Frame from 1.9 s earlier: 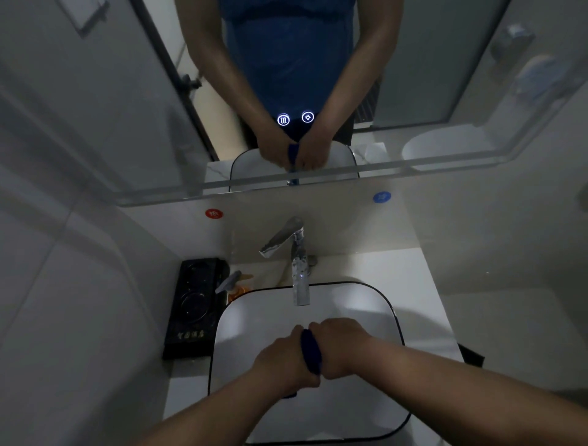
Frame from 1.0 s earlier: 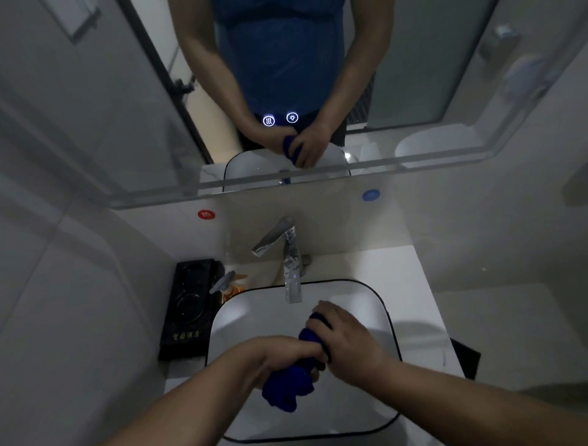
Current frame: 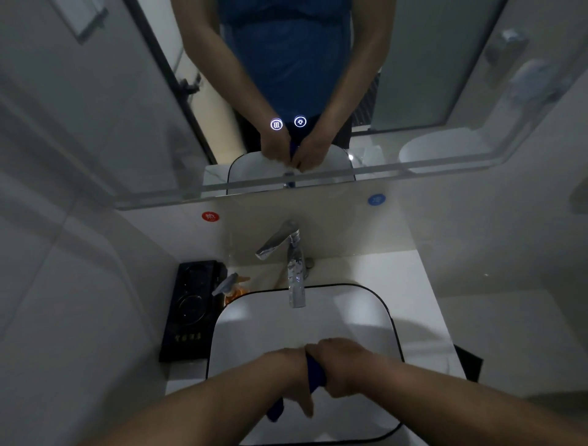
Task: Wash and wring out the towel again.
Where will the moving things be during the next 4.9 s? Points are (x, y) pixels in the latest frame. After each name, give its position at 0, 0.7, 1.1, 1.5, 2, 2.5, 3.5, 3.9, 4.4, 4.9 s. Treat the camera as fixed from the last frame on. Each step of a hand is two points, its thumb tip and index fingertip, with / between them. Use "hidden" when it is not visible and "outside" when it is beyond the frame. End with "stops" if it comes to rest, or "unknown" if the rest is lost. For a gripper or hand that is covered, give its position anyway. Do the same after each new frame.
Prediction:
blue towel: (314, 372) (315, 358) (314, 348) (301, 365) (311, 358) (314, 354) (326, 317) (300, 328) (314, 355) (317, 361)
left hand: (314, 402)/(304, 378) (309, 372)/(315, 340) (330, 364)/(316, 347) (322, 330)/(332, 364) (303, 325)/(307, 364) (303, 319)/(299, 351) (327, 318)/(319, 319) (327, 342)/(304, 317) (328, 380)/(316, 337) (342, 382)/(337, 331)
right hand: (326, 382)/(312, 360) (324, 384)/(316, 359) (319, 364)/(317, 303) (319, 361)/(311, 314) (323, 370)/(324, 358) (316, 384)/(320, 368) (331, 355)/(331, 342) (313, 400)/(302, 336) (319, 364)/(303, 318) (324, 334)/(320, 343)

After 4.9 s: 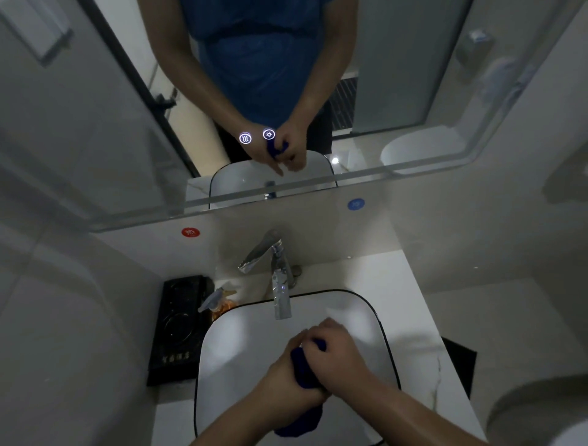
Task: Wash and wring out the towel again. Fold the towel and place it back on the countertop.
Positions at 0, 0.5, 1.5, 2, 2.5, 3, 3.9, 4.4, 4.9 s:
blue towel: (305, 372) (279, 411) (312, 375) (280, 410) (310, 362) (323, 374) (341, 345) (304, 347) outside
left hand: (330, 392)/(323, 340) (311, 396)/(320, 398) (299, 381)/(300, 378) (316, 400)/(309, 392) (304, 364)/(305, 349) (314, 357)/(312, 350) (345, 361)/(332, 323) (249, 352)/(271, 336) (191, 430)/(229, 394)
right hand: (311, 344)/(307, 354) (311, 391)/(301, 345) (323, 388)/(327, 384) (324, 387)/(311, 363) (317, 379)/(321, 376) (320, 394)/(327, 379) (334, 333)/(324, 327) (349, 336)/(332, 317) outside

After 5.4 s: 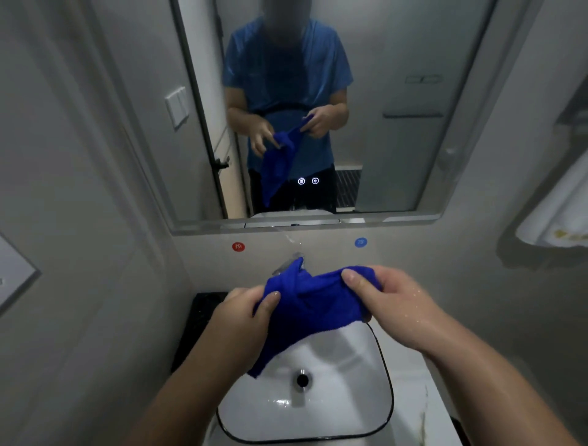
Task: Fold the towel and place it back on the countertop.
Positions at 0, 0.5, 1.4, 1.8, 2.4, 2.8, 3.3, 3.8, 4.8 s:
blue towel: (305, 305) (320, 346) (315, 322) (295, 307) (340, 330) (317, 324) (269, 269) (256, 296) (325, 304)
left hand: (273, 289)/(279, 298) (244, 282)/(250, 292) (300, 246)/(312, 252) (267, 210)/(277, 240) (330, 290)/(325, 251) (324, 247)/(329, 260) (193, 74)/(207, 100) (148, 136)/(154, 172) (320, 263)/(338, 267)
right hand: (344, 269)/(335, 289) (364, 289)/(340, 249) (334, 267)/(320, 256) (332, 342)/(322, 341) (309, 262)/(301, 265) (327, 285)/(313, 271) (341, 355)/(339, 357) (397, 341)/(387, 342) (330, 266)/(338, 227)

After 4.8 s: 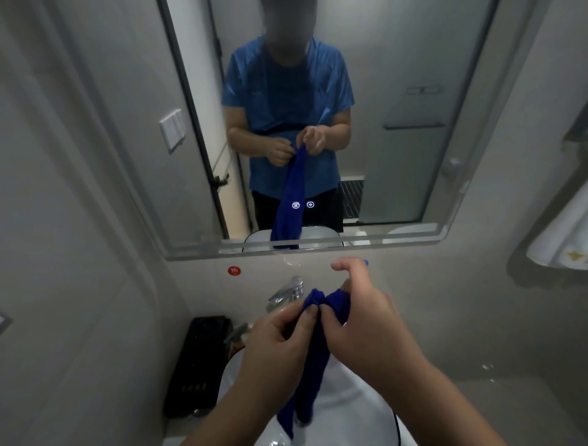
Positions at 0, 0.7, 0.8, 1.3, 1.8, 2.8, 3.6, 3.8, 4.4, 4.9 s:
blue towel: (314, 354) (326, 387) (324, 389) (296, 353) (271, 321) (303, 352) (275, 334) (286, 322) (314, 363) (283, 292)
left hand: (309, 306)/(329, 311) (330, 333)/(331, 323) (333, 332)/(337, 330) (292, 274)/(303, 288) (210, 239)/(232, 247) (304, 295)/(311, 294) (224, 288)/(235, 271) (238, 321)/(264, 277) (336, 295)/(332, 296) (206, 192)/(218, 201)
right hand: (321, 308)/(329, 265) (327, 320)/(308, 265) (337, 313)/(309, 272) (319, 398)/(308, 364) (363, 354)/(351, 356) (322, 310)/(289, 291) (329, 275)/(319, 288) (314, 283)/(302, 284) (323, 322)/(314, 303) (365, 347)/(353, 336)

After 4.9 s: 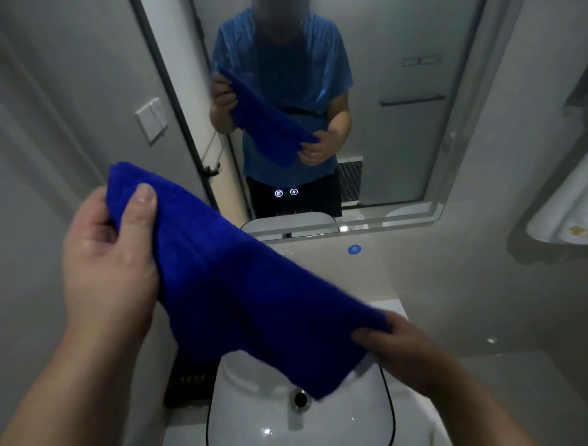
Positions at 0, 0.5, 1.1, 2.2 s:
blue towel: (248, 290) (333, 351) (361, 336) (395, 321)
left hand: (143, 188)/(159, 197) (283, 299)/(286, 306) (348, 294)/(349, 300) (358, 326)/(345, 305)
right hand: (344, 340)/(335, 328) (365, 274)/(364, 292) (388, 329)/(366, 335) (414, 317)/(416, 313)

